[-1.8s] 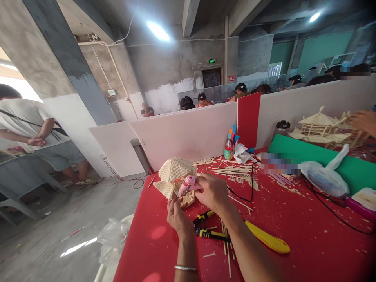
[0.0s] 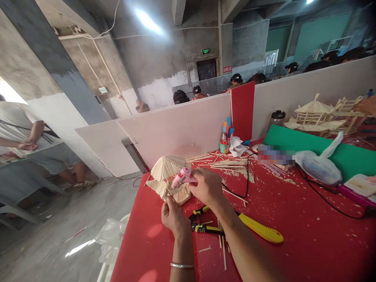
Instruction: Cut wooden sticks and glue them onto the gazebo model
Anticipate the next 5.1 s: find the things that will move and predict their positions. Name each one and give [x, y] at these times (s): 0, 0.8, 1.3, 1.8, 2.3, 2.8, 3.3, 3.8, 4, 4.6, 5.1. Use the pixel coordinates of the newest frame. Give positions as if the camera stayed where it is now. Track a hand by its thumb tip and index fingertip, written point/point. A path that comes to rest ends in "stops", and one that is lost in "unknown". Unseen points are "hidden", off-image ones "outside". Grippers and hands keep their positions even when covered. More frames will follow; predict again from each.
pink hot glue gun: [183, 175] [185, 174] [186, 175] [184, 176] [185, 175] [184, 175] [201, 167] [189, 172] stops
short wooden stick: [169, 193] [169, 193] [170, 195] [171, 193] [171, 193] [173, 195] [189, 186] [190, 187] [190, 190] [190, 189] hidden
left hand: [169, 195]/[172, 202] [171, 194]/[171, 199] [168, 193]/[173, 205] [176, 195]/[173, 198] [174, 195]/[175, 198] [177, 197]/[177, 198] [193, 190]/[193, 191] [187, 189]/[194, 200] [189, 189]/[195, 201] [192, 189]/[194, 199] [192, 189]/[193, 200]
right hand: [195, 181]/[189, 177] [193, 179]/[190, 175] [193, 178]/[191, 173] [192, 180]/[189, 176] [193, 180]/[190, 176] [194, 181]/[189, 177] [208, 174]/[204, 168] [194, 189]/[196, 185] [192, 190]/[193, 187] [197, 189]/[195, 187] [198, 188]/[194, 185]

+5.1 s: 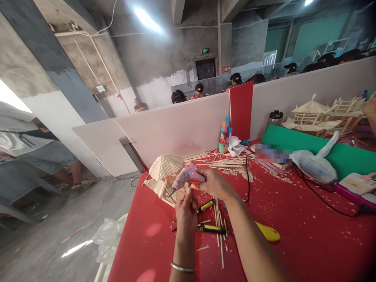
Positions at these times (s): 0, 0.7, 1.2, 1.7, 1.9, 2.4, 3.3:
pink hot glue gun: [186, 174] [187, 174] [187, 175] [187, 174] [187, 174] [189, 172] [215, 185]
left hand: [191, 188]/[191, 199] [192, 188]/[191, 202] [192, 188]/[191, 201] [193, 189]/[193, 200] [194, 189]/[192, 190] [197, 191]/[194, 191] [185, 198]/[188, 198]
right hand: [196, 187]/[193, 184] [198, 188]/[195, 185] [197, 189]/[193, 185] [199, 188]/[194, 185] [198, 188]/[194, 185] [199, 184]/[196, 182] [224, 193]/[223, 187]

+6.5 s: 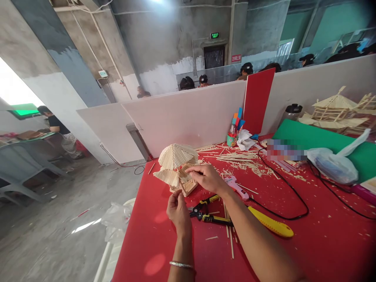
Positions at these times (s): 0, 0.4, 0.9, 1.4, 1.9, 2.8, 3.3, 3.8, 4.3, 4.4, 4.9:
long translucent glue stick: hidden hidden hidden hidden hidden hidden hidden hidden [264, 110] [268, 116] [222, 121]
left hand: [181, 193]/[181, 190] [190, 191]/[190, 189] [193, 191]/[194, 189] [208, 191]/[207, 194] [225, 184]/[223, 180] [231, 165]/[229, 166] [234, 165]/[233, 166] [223, 173]/[222, 174] [213, 173]/[212, 171] [215, 171]/[213, 165] [210, 170]/[209, 168]
right hand: [191, 174]/[184, 174] [194, 172]/[187, 173] [199, 172]/[192, 172] [219, 166]/[214, 166] [239, 153]/[235, 154] [232, 132]/[233, 132] unknown

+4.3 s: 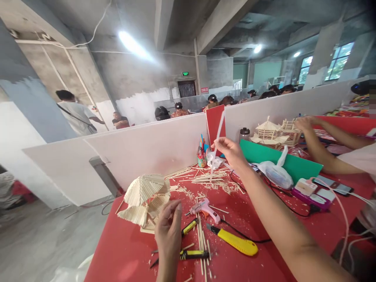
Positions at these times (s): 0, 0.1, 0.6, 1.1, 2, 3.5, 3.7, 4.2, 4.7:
long translucent glue stick: [217, 141] [215, 149] [183, 155] [176, 163] [180, 162] [179, 157] [201, 177] [182, 160] [191, 164]
left hand: [180, 205]/[181, 202] [180, 204]/[179, 196] [176, 203]/[177, 200] [175, 202]/[175, 200] [176, 201]/[181, 207] [178, 203]/[179, 215] [176, 208]/[173, 221] [172, 202]/[173, 217] [184, 203]/[183, 216]
right hand: [214, 145]/[213, 146] [214, 145]/[212, 146] [175, 178]/[170, 176] [166, 191]/[163, 179] [171, 183]/[170, 183] [162, 190]/[157, 204] [196, 162]/[190, 175] [214, 160]/[208, 156] [185, 171]/[181, 182]

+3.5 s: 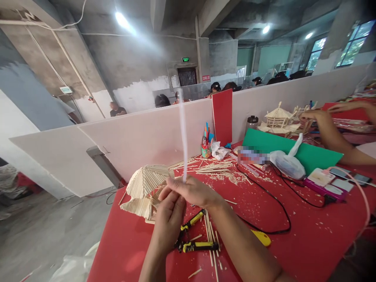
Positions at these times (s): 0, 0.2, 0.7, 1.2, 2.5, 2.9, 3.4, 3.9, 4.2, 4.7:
pink hot glue gun: [204, 203] [204, 203] [204, 203] [204, 203] [217, 189] [226, 179] [212, 191] [197, 199] [194, 202] [192, 201]
long translucent glue stick: [184, 145] [211, 166] [188, 148] [199, 152] [269, 130] [297, 130] [270, 131] [252, 128] [242, 128] [236, 129]
left hand: [185, 194]/[186, 207] [183, 199]/[180, 214] [179, 194]/[179, 209] [192, 194]/[190, 207] [220, 199]/[217, 206] [215, 192]/[215, 202] [213, 201]/[210, 199] [209, 203]/[207, 204] stops
right hand: [167, 181]/[162, 196] [205, 149]/[199, 164] [227, 147]/[218, 143] [193, 160]/[189, 172] [254, 136]/[239, 144] [276, 134]/[255, 140] [240, 145]/[233, 142] [223, 156]/[218, 148] [212, 160]/[207, 154] [206, 166]/[201, 160]

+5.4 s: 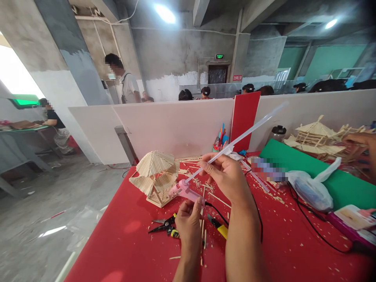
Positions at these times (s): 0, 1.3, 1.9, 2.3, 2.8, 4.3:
pink hot glue gun: [184, 190] [180, 189] [182, 186] [182, 188] [183, 187] [209, 183]
long translucent glue stick: [236, 142] [236, 158] [234, 158] [225, 160] [210, 165] hidden
right hand: [200, 163]/[200, 161] [201, 172]/[201, 173] [199, 171]/[201, 171] [201, 169]/[202, 171] [210, 161]/[212, 171] [204, 182]/[208, 193]

